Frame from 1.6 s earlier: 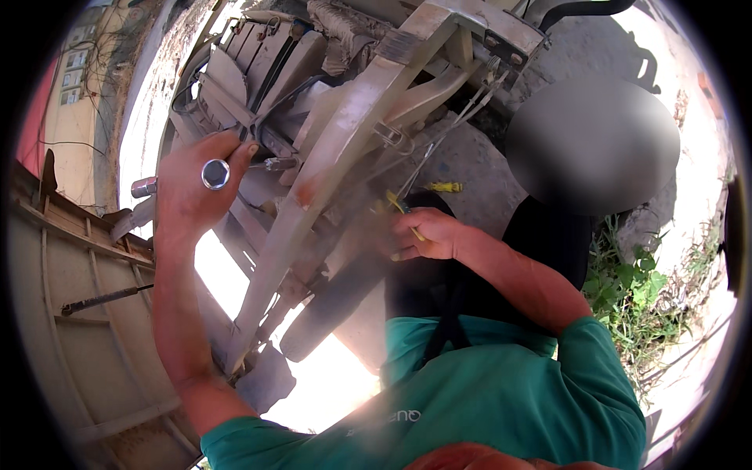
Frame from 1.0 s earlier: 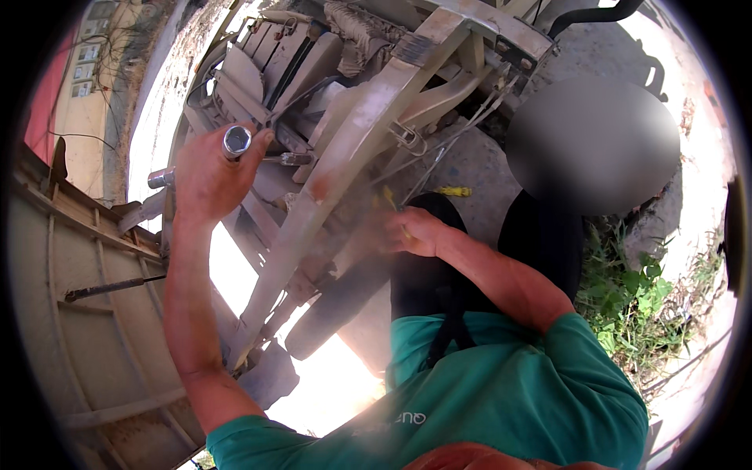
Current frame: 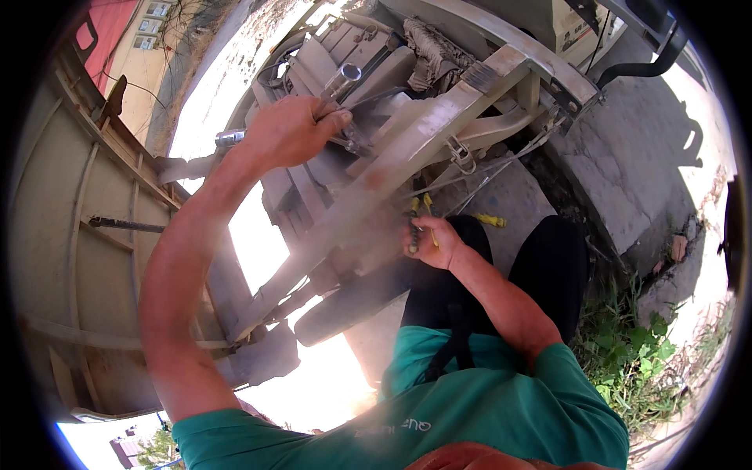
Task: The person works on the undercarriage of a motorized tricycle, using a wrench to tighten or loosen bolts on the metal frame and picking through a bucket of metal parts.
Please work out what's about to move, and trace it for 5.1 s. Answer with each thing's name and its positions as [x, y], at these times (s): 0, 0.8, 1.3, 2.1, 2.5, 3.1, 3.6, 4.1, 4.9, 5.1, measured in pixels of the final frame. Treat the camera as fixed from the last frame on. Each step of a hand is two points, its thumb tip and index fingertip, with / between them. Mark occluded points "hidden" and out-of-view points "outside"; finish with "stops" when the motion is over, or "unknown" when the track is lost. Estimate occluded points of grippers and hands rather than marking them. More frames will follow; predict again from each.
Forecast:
chrome Y-shaped socket wrench: [308, 120] [306, 124] [306, 127] [312, 115] [281, 126] [289, 156] [277, 151] [292, 147] [370, 144] [366, 150]
left hand: [342, 120]/[327, 130] [332, 87]/[347, 139] [291, 104]/[351, 117] [340, 115]/[314, 120] [304, 111]/[299, 144] [294, 138]/[308, 152] [280, 124]/[305, 139] [296, 121]/[319, 127] [372, 156]/[374, 141] [370, 155]/[371, 142]

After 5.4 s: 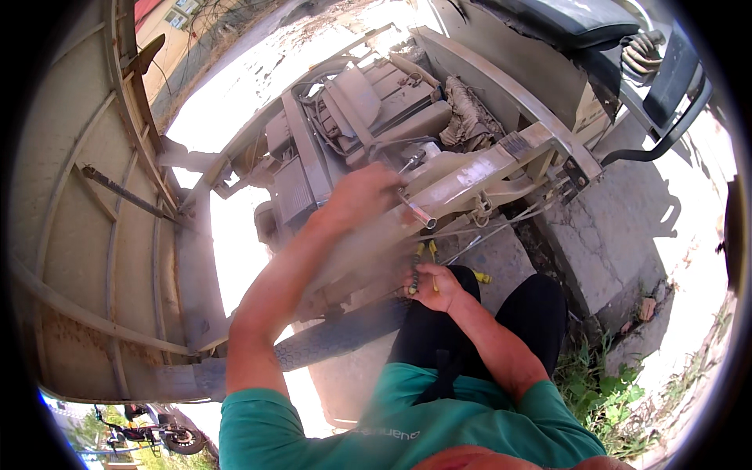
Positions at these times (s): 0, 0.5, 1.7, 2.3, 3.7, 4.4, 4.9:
chrome Y-shaped socket wrench: [395, 190] [390, 185] [385, 189] [378, 185] hidden hidden hidden
left hand: [394, 197]/[400, 183] [386, 190]/[396, 177] [391, 194]/[392, 178] [384, 185]/[380, 175] [381, 192]/[387, 181] [380, 190]/[384, 182] [385, 185]/[389, 179]

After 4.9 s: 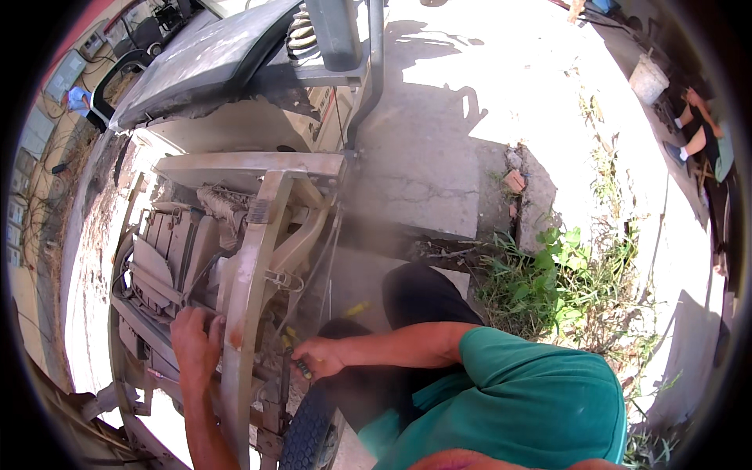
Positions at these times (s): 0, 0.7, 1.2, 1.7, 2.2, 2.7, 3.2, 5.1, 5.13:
left hand: [212, 325]/[209, 318] [175, 321]/[176, 317] [160, 312]/[164, 309] [185, 296]/[185, 294] [179, 282]/[173, 277] [216, 324]/[216, 313] [222, 327]/[220, 321] stops
right hand: [291, 359]/[293, 362] [298, 355]/[296, 358] [300, 353]/[294, 355] [304, 348]/[297, 351] [304, 347]/[298, 350] [302, 348]/[297, 351] stops

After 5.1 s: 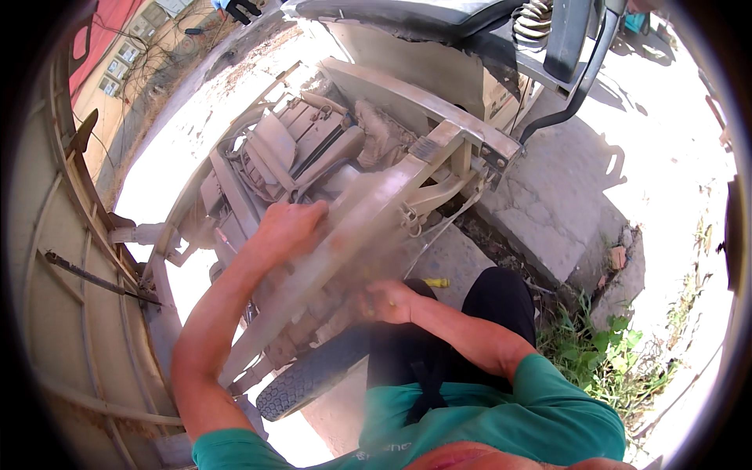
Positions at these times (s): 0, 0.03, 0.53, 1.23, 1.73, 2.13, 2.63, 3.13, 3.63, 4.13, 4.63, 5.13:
black battery cable: [317, 182] [320, 181] [338, 181] [322, 179] [329, 179] stops

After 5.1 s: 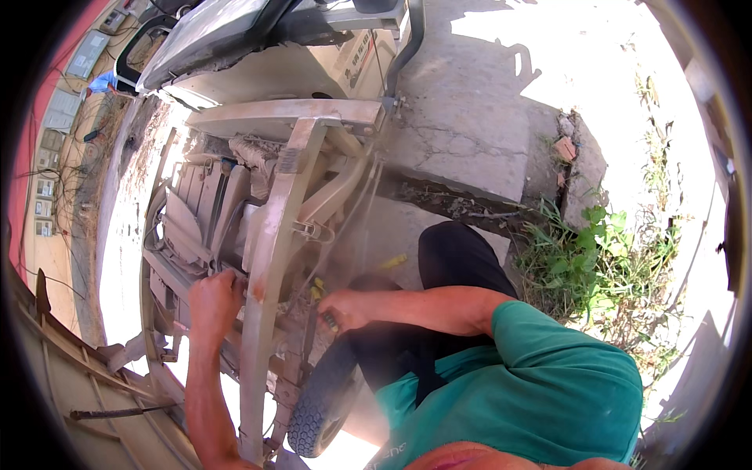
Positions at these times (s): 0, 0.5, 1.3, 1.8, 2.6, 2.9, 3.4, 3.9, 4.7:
black battery cable: [230, 224] [223, 230] [218, 238] [219, 237] [219, 237] [219, 238] [210, 246] stops
left hand: [237, 287]/[232, 285] [238, 281]/[230, 282] [243, 288]/[235, 287] [239, 290]/[233, 284] [240, 288]/[234, 284] [241, 289]/[234, 285] [185, 272]/[195, 272] [238, 293]/[240, 281] [227, 300]/[229, 290]
right hand: [317, 311]/[319, 313] [321, 307]/[322, 311] [323, 306]/[322, 311] [324, 305]/[323, 309] [324, 306]/[324, 311] [325, 305]/[324, 310] [327, 304]/[326, 308] [328, 303]/[327, 306] [326, 289]/[322, 294]

